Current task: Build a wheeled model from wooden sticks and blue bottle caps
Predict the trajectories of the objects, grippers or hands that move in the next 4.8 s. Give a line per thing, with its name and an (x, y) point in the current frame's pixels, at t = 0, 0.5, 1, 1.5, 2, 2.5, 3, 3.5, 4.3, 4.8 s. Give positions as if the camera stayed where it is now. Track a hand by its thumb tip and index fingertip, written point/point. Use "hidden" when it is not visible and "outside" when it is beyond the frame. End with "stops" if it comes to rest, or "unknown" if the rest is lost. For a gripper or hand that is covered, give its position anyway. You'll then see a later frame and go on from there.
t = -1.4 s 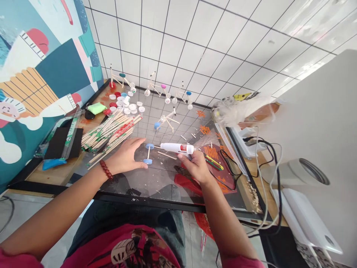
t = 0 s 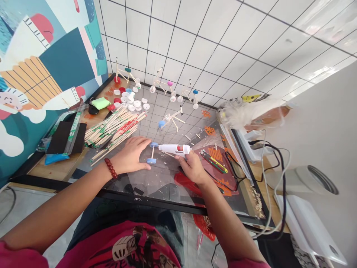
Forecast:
white hot glue gun: (175, 149) (175, 149) (175, 149) (175, 149) (175, 149) (176, 150) (177, 151) (177, 150) (189, 143) (192, 142)
right hand: (176, 155)/(173, 148) (176, 156)/(173, 149) (176, 156)/(173, 149) (176, 156)/(173, 148) (176, 156)/(174, 148) (177, 156)/(174, 151) (177, 157)/(174, 153) (177, 157)/(173, 152) (186, 148)/(187, 144) (199, 144)/(215, 133)

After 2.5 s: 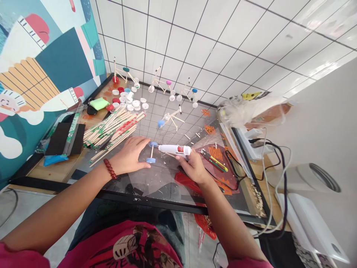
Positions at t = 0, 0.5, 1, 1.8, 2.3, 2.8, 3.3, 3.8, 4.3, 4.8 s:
white hot glue gun: (175, 150) (176, 151) (176, 149) (188, 142) (192, 141) stops
short wooden stick: (169, 155) (169, 155) (169, 155) (169, 155) (169, 155) (167, 153) (168, 152) (165, 147) (171, 160) (177, 162)
right hand: (176, 156)/(174, 151) (177, 157)/(173, 152) (176, 156)/(173, 152) (185, 148)/(187, 143) (199, 144)/(214, 132) (173, 157)/(171, 159) (173, 152)/(171, 149) (172, 149)/(171, 150) (181, 163)/(178, 165) (183, 168)/(182, 170)

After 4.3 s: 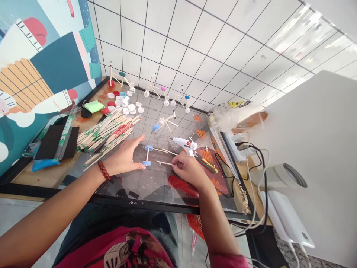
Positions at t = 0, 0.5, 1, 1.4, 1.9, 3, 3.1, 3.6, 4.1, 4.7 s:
short wooden stick: (166, 163) (172, 165) (158, 150) (157, 152) (157, 154) (157, 154) (157, 153) (154, 151) stops
short wooden stick: (161, 150) (161, 150) (161, 150) (161, 150) (161, 150) (161, 150) (161, 150) (163, 148) (158, 159) (158, 170)
right hand: (175, 165)/(173, 167) (178, 170)/(177, 172) (167, 152)/(163, 151) (166, 154)/(162, 154) (164, 155)/(161, 156) (168, 152)/(164, 152) (168, 152)/(165, 153) (174, 150)/(170, 151) (170, 160)/(166, 162) (191, 157)/(197, 153)

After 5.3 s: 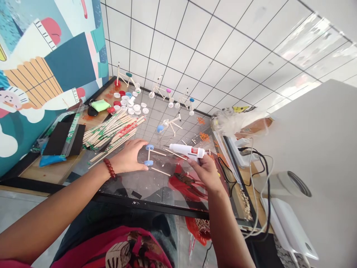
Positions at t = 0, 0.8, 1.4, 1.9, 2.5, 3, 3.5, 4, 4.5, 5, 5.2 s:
white hot glue gun: (187, 150) (171, 157) (172, 158) (171, 157) (173, 157) (171, 158) (176, 158) (194, 149) (191, 147) stops
short wooden stick: (161, 171) (161, 171) (161, 171) (161, 171) (161, 171) (161, 171) (161, 171) (161, 171) (161, 171) (159, 173) (167, 159)
right hand: (187, 160)/(186, 153) (175, 164)/(171, 160) (175, 164)/(172, 160) (175, 165)/(172, 161) (176, 164)/(173, 159) (175, 164)/(172, 161) (177, 164)/(175, 157) (192, 156)/(191, 151) (195, 154)/(202, 146) (166, 172)/(165, 174) (173, 160)/(169, 162)

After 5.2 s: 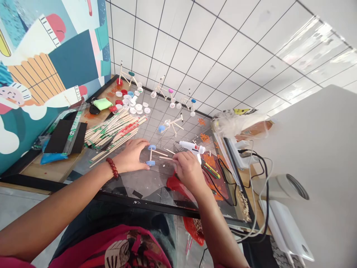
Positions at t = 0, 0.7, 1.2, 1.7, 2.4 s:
short wooden stick: (168, 159) (159, 158) stops
right hand: (174, 160)/(170, 162) (167, 158)/(163, 159) (171, 159)/(171, 159) (170, 158)/(168, 156) (171, 157)/(168, 158)

